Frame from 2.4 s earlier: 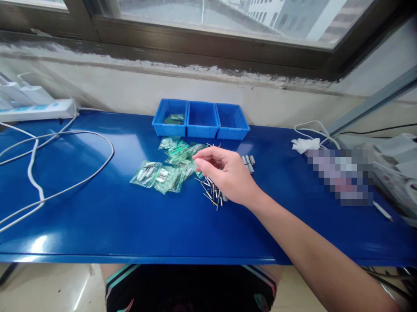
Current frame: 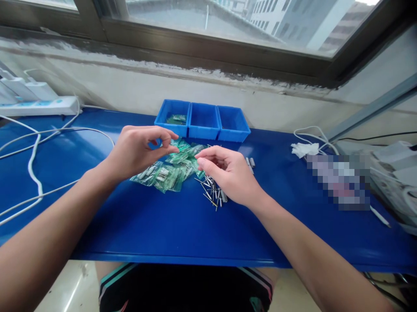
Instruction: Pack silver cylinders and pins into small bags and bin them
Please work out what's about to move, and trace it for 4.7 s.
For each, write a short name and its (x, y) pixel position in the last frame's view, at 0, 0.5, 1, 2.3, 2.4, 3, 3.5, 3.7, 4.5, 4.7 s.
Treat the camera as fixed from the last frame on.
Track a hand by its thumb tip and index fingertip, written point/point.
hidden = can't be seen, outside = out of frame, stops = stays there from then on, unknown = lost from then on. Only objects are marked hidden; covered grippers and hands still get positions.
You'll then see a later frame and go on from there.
small green bag of metal parts: (145, 176) (145, 176) (146, 174) (169, 152) (185, 157) (191, 156) (197, 155) (196, 154) (191, 154) (193, 151)
left hand: (178, 146)/(167, 152) (167, 153)/(169, 147) (157, 165)/(160, 151) (168, 147)/(168, 139) (184, 156)/(180, 141) (197, 156)/(188, 156) (197, 163)/(190, 163) (197, 161)/(191, 163) (196, 162)/(186, 167) (197, 163)/(189, 166)
right hand: (198, 160)/(195, 162) (196, 162)/(194, 164) (196, 163)/(194, 164) (190, 171)/(190, 152) (185, 178)/(186, 171) (187, 172)/(193, 173) (189, 169)/(200, 171) (189, 169)/(201, 170) (188, 170)/(190, 164) (192, 164)/(194, 160)

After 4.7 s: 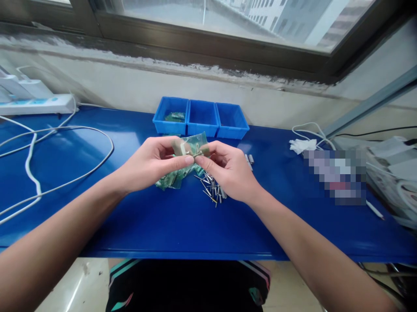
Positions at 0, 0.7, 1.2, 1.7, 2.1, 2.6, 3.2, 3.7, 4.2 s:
small green bag of metal parts: (192, 147) (189, 147) (167, 106) (175, 117) (175, 117) (175, 117) hidden hidden hidden
small green bag of metal parts: (175, 179) (175, 179) (175, 179) (175, 179) (175, 179) (173, 163) (194, 148) (196, 138) (199, 138)
left hand: (195, 160)/(188, 163) (197, 159)/(192, 160) (173, 110)/(171, 100) (183, 126)/(180, 114) (184, 122)/(180, 126) (178, 139)/(174, 145) (199, 154)/(197, 145) (201, 147)/(201, 131) (203, 148)/(201, 128)
right hand: (191, 161)/(193, 157) (189, 162)/(191, 157) (184, 183)/(181, 169) (189, 174)/(180, 162) (186, 170)/(178, 170) (183, 165)/(182, 171) (204, 144)/(201, 143) (201, 142)/(201, 145) (202, 143)/(201, 147)

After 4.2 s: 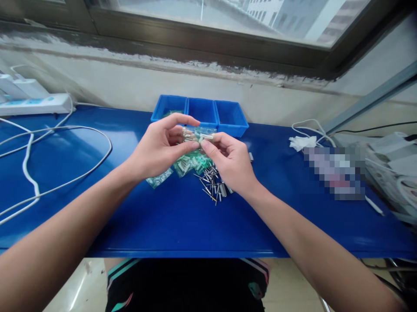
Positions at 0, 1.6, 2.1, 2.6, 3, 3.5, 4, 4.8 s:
small green bag of metal parts: (158, 179) (158, 179) (155, 174) (143, 169) (176, 133) (197, 130) (196, 132) (194, 135)
left hand: (202, 146)/(200, 126) (172, 161)/(163, 158) (168, 175)/(164, 155) (155, 164)/(163, 149) (186, 140)/(184, 109) (198, 136)/(188, 141) (200, 138)/(180, 148) (199, 136)/(186, 150)

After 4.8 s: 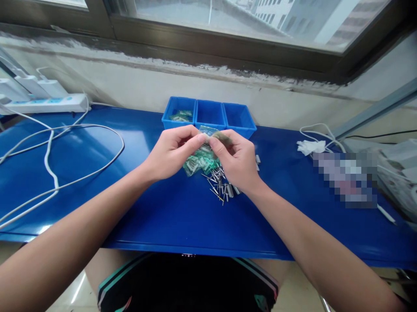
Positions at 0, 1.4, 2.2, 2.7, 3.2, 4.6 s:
small green bag of metal parts: (212, 135) (211, 139) (211, 140) (208, 137) (183, 110) (183, 116)
small green bag of metal parts: hidden hidden hidden hidden (185, 151) (193, 145)
left hand: (210, 137)/(197, 150) (208, 138)/(199, 148) (206, 139)/(201, 148) (205, 140)/(205, 133) (183, 121)/(183, 109) (204, 143)/(203, 142)
right hand: (208, 137)/(209, 145) (207, 140)/(208, 146) (208, 142)/(212, 152) (207, 140)/(207, 143) (205, 149)/(202, 135) (208, 141)/(202, 141)

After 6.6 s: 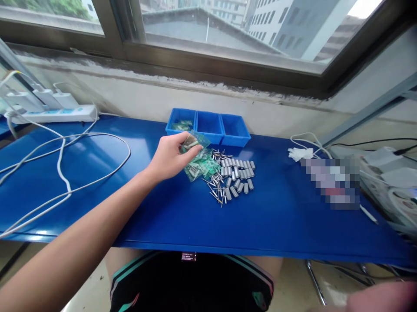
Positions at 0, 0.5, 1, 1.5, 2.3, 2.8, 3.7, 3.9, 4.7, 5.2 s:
small green bag of metal parts: (195, 144) (194, 143) (199, 143) (209, 146) (210, 152) (209, 152) (211, 151) (211, 151) (212, 148) (211, 148)
left hand: (201, 146)/(195, 150) (201, 147)/(195, 150) (203, 145)/(203, 144) (212, 153)/(210, 150) (211, 160)/(206, 166) (211, 159)/(206, 166) (218, 160)/(213, 159) (221, 161)/(213, 161) (219, 159)/(213, 160) (219, 157)/(211, 158)

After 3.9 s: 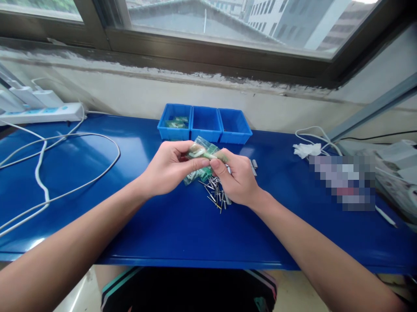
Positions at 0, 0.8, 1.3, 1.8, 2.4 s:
small green bag of metal parts: (205, 152) (206, 148) (204, 147) (202, 145) (190, 118)
left hand: (217, 164)/(208, 163) (214, 160)/(208, 161) (214, 158)/(206, 160) (210, 155)/(207, 153) (189, 126)/(194, 117)
right hand: (210, 160)/(217, 174) (211, 159)/(217, 173) (208, 161)/(214, 171) (208, 159)/(208, 164) (203, 158)/(202, 153)

